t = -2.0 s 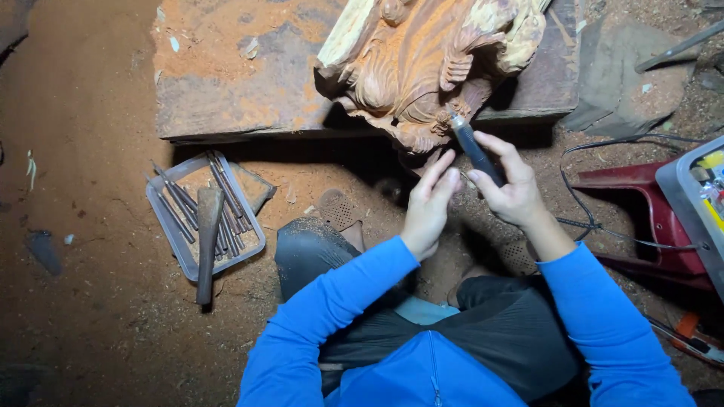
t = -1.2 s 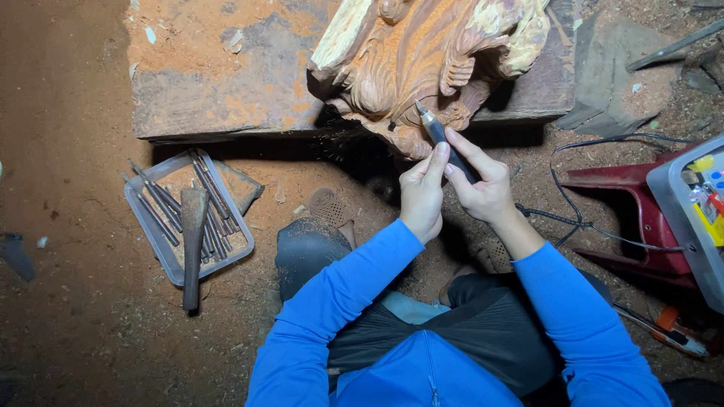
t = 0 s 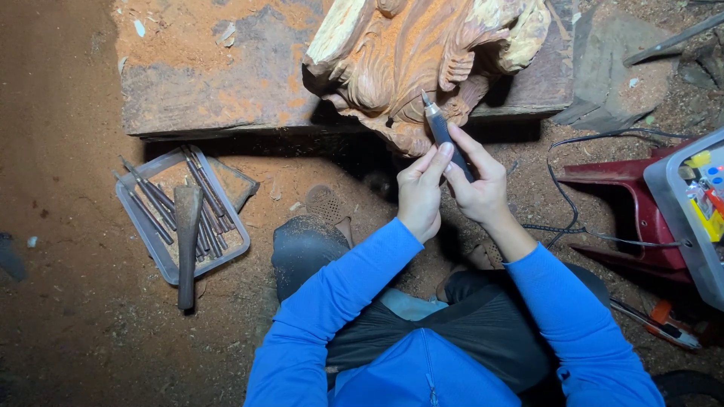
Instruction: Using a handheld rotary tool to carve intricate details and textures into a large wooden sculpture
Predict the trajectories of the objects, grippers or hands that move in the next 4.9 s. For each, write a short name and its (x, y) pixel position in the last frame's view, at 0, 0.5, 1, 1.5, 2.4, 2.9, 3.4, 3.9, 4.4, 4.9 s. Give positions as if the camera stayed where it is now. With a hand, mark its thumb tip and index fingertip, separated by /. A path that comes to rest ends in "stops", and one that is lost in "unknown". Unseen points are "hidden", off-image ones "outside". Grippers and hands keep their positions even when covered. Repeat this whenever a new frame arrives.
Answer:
black handheld rotary carving tool: (447, 142) (451, 138) (448, 136) (453, 138) (452, 122) (453, 119) (475, 172) (465, 154) (458, 143) (455, 143)
left hand: (454, 139)/(447, 132) (459, 138)/(452, 129) (459, 138)/(449, 130) (463, 136)/(459, 128) (443, 113)/(456, 122) (448, 112)/(462, 118) (476, 170)/(480, 159) (460, 136)/(476, 133) (456, 131)/(469, 128) (454, 127)/(467, 126)
right hand: (447, 160)/(455, 124) (452, 154)/(459, 120) (451, 153)/(458, 118) (455, 154)/(459, 117) (449, 146)/(427, 109) (452, 147)/(433, 103) (470, 191)/(488, 142) (460, 174)/(475, 119) (445, 166)/(460, 107) (443, 163)/(458, 103)

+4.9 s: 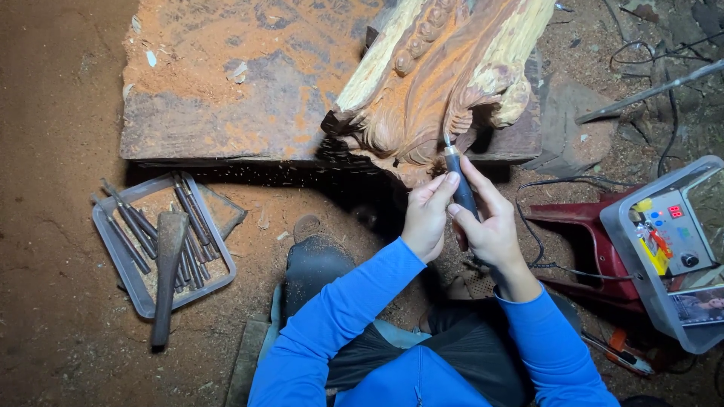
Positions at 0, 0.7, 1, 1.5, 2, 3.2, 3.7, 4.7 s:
black handheld rotary carving tool: (460, 187) (457, 187) (458, 181) (456, 183) (456, 186) (468, 188) (441, 196) (417, 184)
left hand: (459, 173)/(469, 173) (455, 172)/(463, 176) (458, 170)/(465, 174) (456, 170)/(463, 172) (456, 175)/(464, 176) (464, 179)/(469, 173) (439, 182)/(454, 182) (403, 168)/(420, 167)
right hand: (452, 203)/(466, 153) (449, 204)/(463, 153) (446, 204)/(460, 152) (444, 202)/(458, 148) (450, 205)/(461, 152) (461, 204)/(468, 162) (453, 212)/(450, 165) (411, 203)/(389, 161)

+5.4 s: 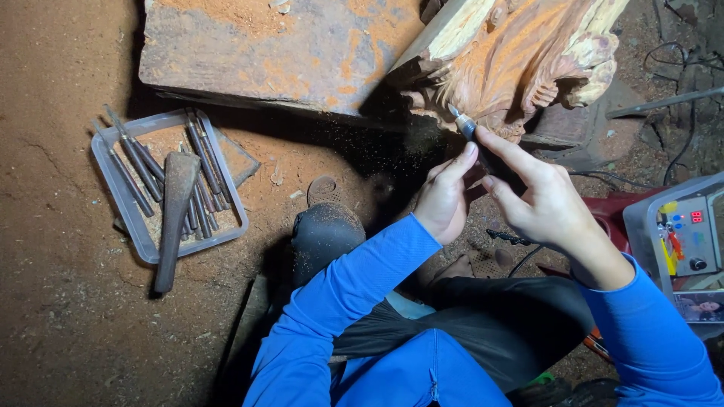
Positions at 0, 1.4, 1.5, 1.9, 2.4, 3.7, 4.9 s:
black handheld rotary carving tool: (493, 157) (494, 158) (498, 156) (498, 154) (497, 154) (543, 157) (621, 199)
left hand: (484, 136)/(495, 135) (477, 149)/(493, 140) (482, 147)/(496, 134) (481, 145)/(494, 134) (481, 146)/(499, 139) (509, 158)/(513, 146) (487, 137)/(423, 79)
right hand: (493, 182)/(478, 130) (495, 181)/(484, 131) (498, 178)/(490, 129) (497, 175)/(489, 129) (502, 177)/(489, 131) (523, 175)/(544, 139) (598, 222)/(651, 175)

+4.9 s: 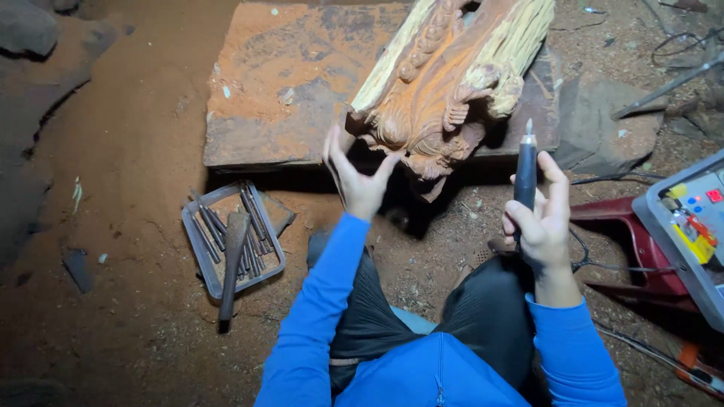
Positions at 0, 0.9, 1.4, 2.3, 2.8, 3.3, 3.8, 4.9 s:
black handheld rotary carving tool: (525, 181) (421, 183) (408, 164) (408, 160) (403, 164) (420, 174) (411, 150) (403, 151)
left hand: (398, 154)/(337, 126) (412, 152)/(428, 157) (402, 132)/(415, 141) (406, 132)/(416, 141) (400, 142)/(416, 142) (402, 131)/(422, 134) (405, 123)/(421, 127) (399, 127)/(415, 130)
right hand: (511, 203)/(544, 157) (419, 205)/(424, 159) (397, 174)/(408, 137) (396, 169)/(405, 134) (388, 176)/(406, 134) (400, 207)/(412, 156) (375, 133)/(378, 116) (371, 138)/(376, 126)

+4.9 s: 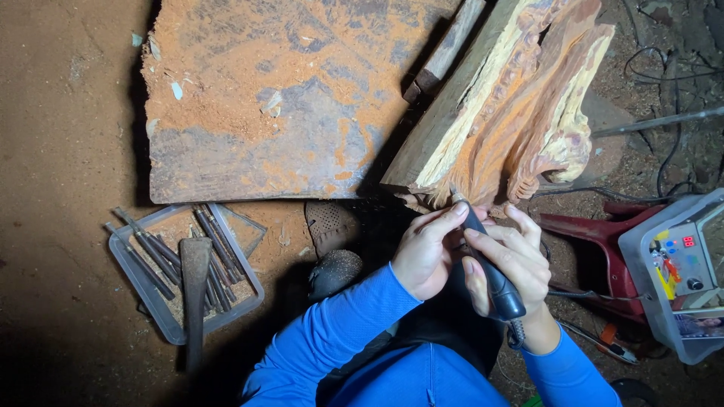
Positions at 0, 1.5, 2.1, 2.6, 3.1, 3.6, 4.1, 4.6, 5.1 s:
black handheld rotary carving tool: (489, 261) (496, 299) (506, 265) (506, 261) (503, 266) (502, 268) (505, 271) (506, 274) (509, 267)
left hand: (464, 206)/(479, 208) (487, 253)/(500, 255) (480, 211)/(490, 212) (481, 204)/(490, 210) (480, 213)/(490, 216) (483, 214)/(493, 220) (484, 220)/(495, 225) (487, 225)/(495, 224) (482, 212)/(493, 217)
right hand: (465, 259)/(466, 237) (481, 328)/(503, 290) (490, 273)/(489, 247) (488, 262)/(485, 240) (485, 272)/(481, 248) (487, 274)/(484, 253) (493, 283)/(488, 259) (494, 284)/(489, 261) (495, 273)/(489, 250)

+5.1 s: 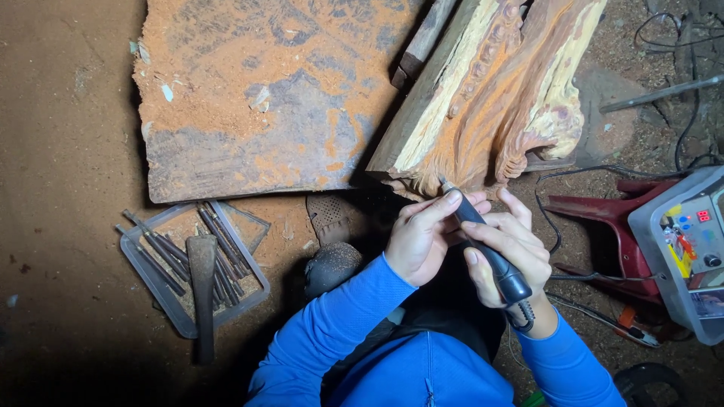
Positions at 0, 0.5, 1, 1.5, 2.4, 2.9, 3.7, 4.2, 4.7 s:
black handheld rotary carving tool: (488, 245) (482, 237) (478, 237) (483, 250) (501, 239) (491, 217) (485, 233) (485, 240) (493, 248)
left hand: (460, 192)/(474, 197) (459, 183)/(476, 188) (455, 183)/(473, 189) (461, 197)/(477, 200) (473, 198)/(490, 194) (458, 183)/(476, 177) (461, 196)/(482, 196) (464, 206)/(483, 204) (469, 213)/(490, 210)
right hand: (469, 251)/(464, 229) (458, 237)/(456, 216) (454, 238)/(451, 218) (465, 257)/(461, 235) (499, 254)/(489, 206) (492, 233)/(470, 185) (486, 253)/(475, 203) (489, 260)/(479, 214) (495, 269)/(488, 221)

